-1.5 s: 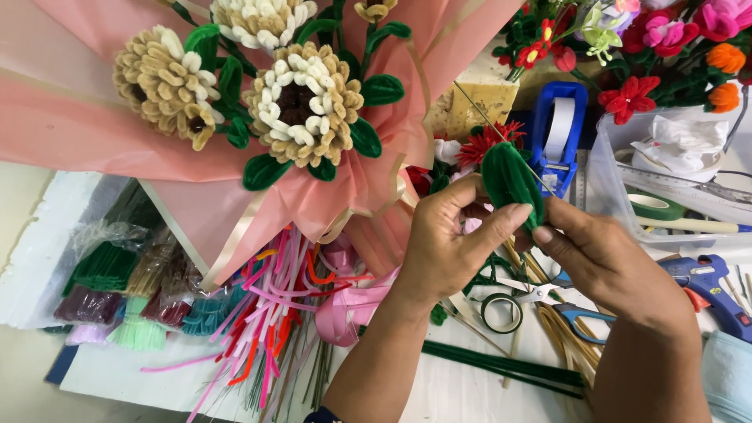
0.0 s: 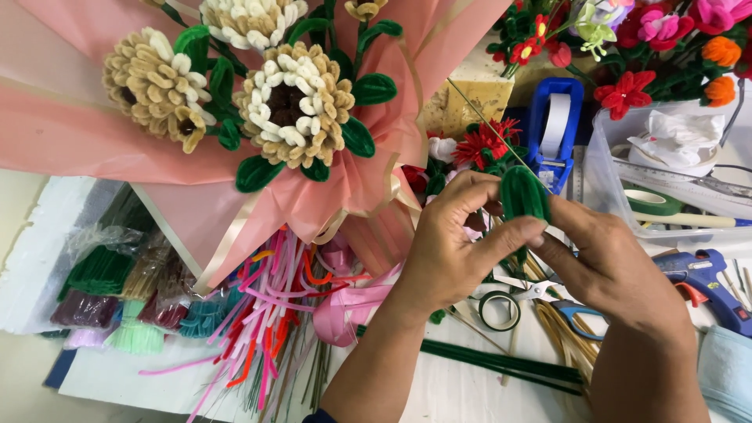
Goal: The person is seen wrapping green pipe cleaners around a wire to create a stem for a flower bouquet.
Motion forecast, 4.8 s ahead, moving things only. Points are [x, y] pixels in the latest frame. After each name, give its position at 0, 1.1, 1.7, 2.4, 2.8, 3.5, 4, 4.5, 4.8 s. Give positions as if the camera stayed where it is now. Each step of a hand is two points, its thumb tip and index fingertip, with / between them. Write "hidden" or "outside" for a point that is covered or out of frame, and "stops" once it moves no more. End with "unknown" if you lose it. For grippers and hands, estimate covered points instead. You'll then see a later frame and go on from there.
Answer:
bunch of green pipe cleaners: [524, 206] [523, 217] [526, 193] [547, 238] [569, 235] [575, 231] [573, 236] [570, 222] [564, 223]
left hand: [537, 227]/[528, 216] [507, 229]/[514, 182] [535, 204]/[538, 194] [567, 260]/[549, 273] [566, 267]/[552, 283] [564, 267]/[550, 286] [554, 272]/[533, 290] [554, 258]/[550, 275] [549, 263]/[541, 280]
right hand: [529, 240]/[527, 233] [570, 227]/[556, 214] [537, 232]/[544, 229] [586, 205]/[559, 201] [617, 204]/[571, 195] [637, 195]/[580, 190] [626, 195]/[608, 206] [611, 212]/[580, 194] [611, 202]/[606, 212]

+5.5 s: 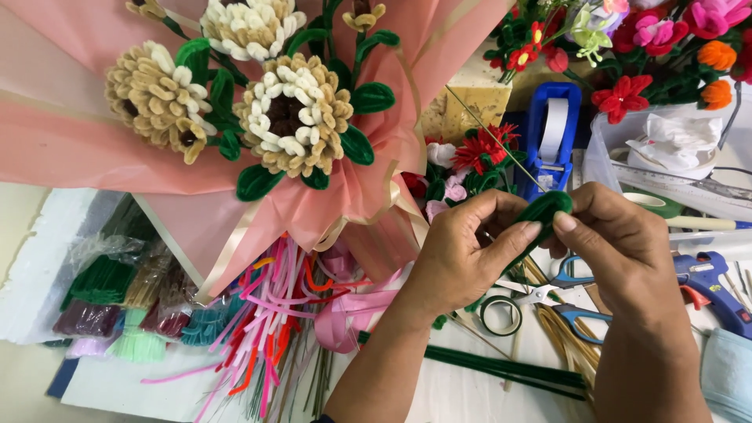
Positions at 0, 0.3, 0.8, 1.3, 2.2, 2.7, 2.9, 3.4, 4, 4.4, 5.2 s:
bunch of green pipe cleaners: [535, 223] [512, 224] [489, 201] [456, 189] [456, 196] [453, 188] [450, 187] [485, 214] [472, 191] [459, 187] [488, 197]
left hand: [534, 229]/[535, 220] [520, 214]/[516, 199] [521, 224]/[526, 214] [493, 199]/[497, 191] [490, 196]/[487, 184] [481, 189]/[483, 178] [472, 187]/[476, 181] [528, 233]/[535, 224] [503, 195]/[501, 188] [495, 185]/[497, 190] [519, 217]/[524, 209]
right hand: [559, 219]/[556, 226] [541, 230]/[528, 227] [518, 262]/[505, 259] [541, 233]/[525, 213] [520, 244]/[506, 215] [511, 251]/[500, 198] [547, 225]/[510, 231] [545, 237]/[524, 260] [517, 224]/[526, 225] [527, 208]/[536, 214] [572, 206]/[580, 197]

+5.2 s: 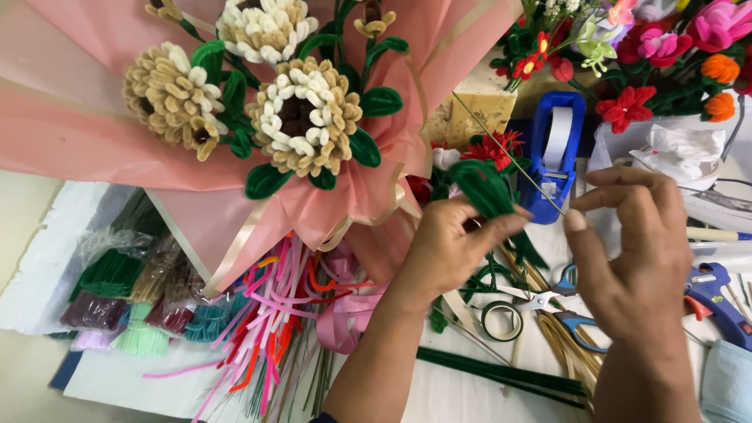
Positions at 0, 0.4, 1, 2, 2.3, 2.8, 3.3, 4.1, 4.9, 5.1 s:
bunch of green pipe cleaners: [493, 202] [540, 240] [526, 220] [523, 271] [514, 243] [529, 227] [536, 242] [521, 230] [518, 225] [519, 220]
left hand: [523, 222]/[528, 214] [553, 271]/[534, 271] [520, 218]/[516, 221] [544, 277]/[547, 275] [529, 231]/[536, 221] [534, 224]/[538, 205] [526, 229]/[531, 227] [521, 232]/[527, 214] [525, 225]/[523, 206] [527, 219]/[520, 205]
right hand: [576, 212]/[584, 204] [551, 224]/[570, 243] [545, 223]/[542, 234] [563, 212]/[533, 204] [639, 211]/[653, 206] [551, 222]/[557, 214] [555, 244]/[564, 250] [539, 237]/[547, 247] [547, 224]/[544, 223] [538, 231]/[530, 217]

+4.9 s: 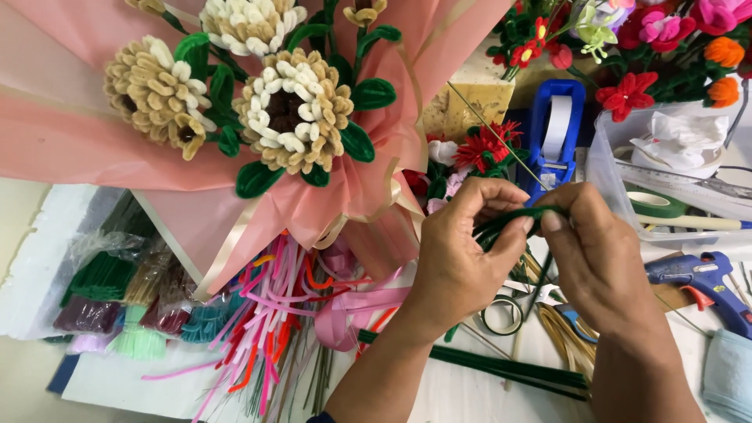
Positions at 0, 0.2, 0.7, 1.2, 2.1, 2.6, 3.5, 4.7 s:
left hand: [524, 219]/[522, 199] [526, 213]/[519, 199] [523, 214]/[521, 185] [515, 214]/[513, 190] [508, 219]/[508, 214] [503, 224]/[491, 236] [500, 209]/[494, 208] [498, 220]/[497, 215]
right hand: [547, 217]/[544, 216] [537, 224]/[529, 210] [545, 220]/[538, 230] [527, 234]/[524, 234] [536, 223]/[518, 233] [521, 232]/[546, 247] [524, 221]/[523, 182] [527, 235]/[527, 242]

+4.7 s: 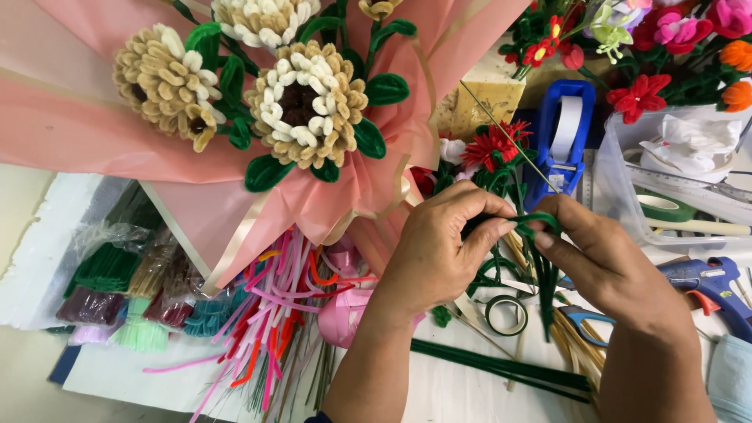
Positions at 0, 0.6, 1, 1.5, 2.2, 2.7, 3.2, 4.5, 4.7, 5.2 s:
bunch of green pipe cleaners: [523, 226] [519, 233] [513, 226] [502, 224] [523, 204] [527, 215] [527, 206] [524, 222] [514, 227] [527, 228]
left hand: [510, 221]/[509, 216] [507, 226]/[518, 224] [496, 223]/[496, 220] [501, 200]/[497, 197] [513, 200]/[520, 184] [510, 206]/[513, 200] [523, 198]/[527, 196] [531, 200]/[525, 195] [522, 195]/[520, 185] [514, 198]/[547, 189]
right hand: [537, 236]/[537, 244] [533, 243]/[526, 244] [518, 239]/[521, 225] [515, 217]/[525, 224] [538, 206]/[532, 211] [549, 208]/[545, 212] [543, 213]/[544, 224] [536, 213]/[525, 217] [522, 216]/[491, 195] [523, 224]/[509, 239]

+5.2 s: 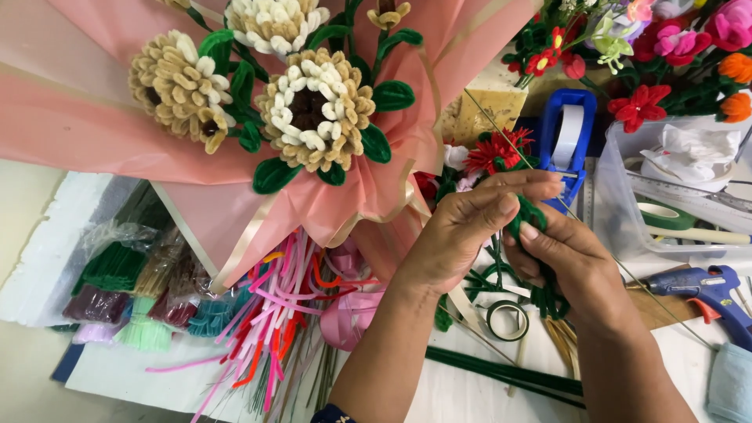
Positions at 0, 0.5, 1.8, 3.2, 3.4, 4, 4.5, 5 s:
bunch of green pipe cleaners: [529, 233] [527, 225] [511, 232] stops
left hand: [516, 203]/[548, 194] [517, 188]/[541, 203] [511, 192]/[520, 192] [521, 200]/[532, 189] [521, 197]/[528, 192] [520, 198]/[516, 200] [522, 199]/[516, 197] [523, 202]/[511, 216]
right hand: [524, 229]/[511, 244] [522, 230]/[503, 191] [542, 217]/[533, 224] [535, 227]/[540, 239] [535, 224]/[542, 239] [547, 221]/[549, 216] [526, 230]/[524, 235] [531, 228]/[548, 239]

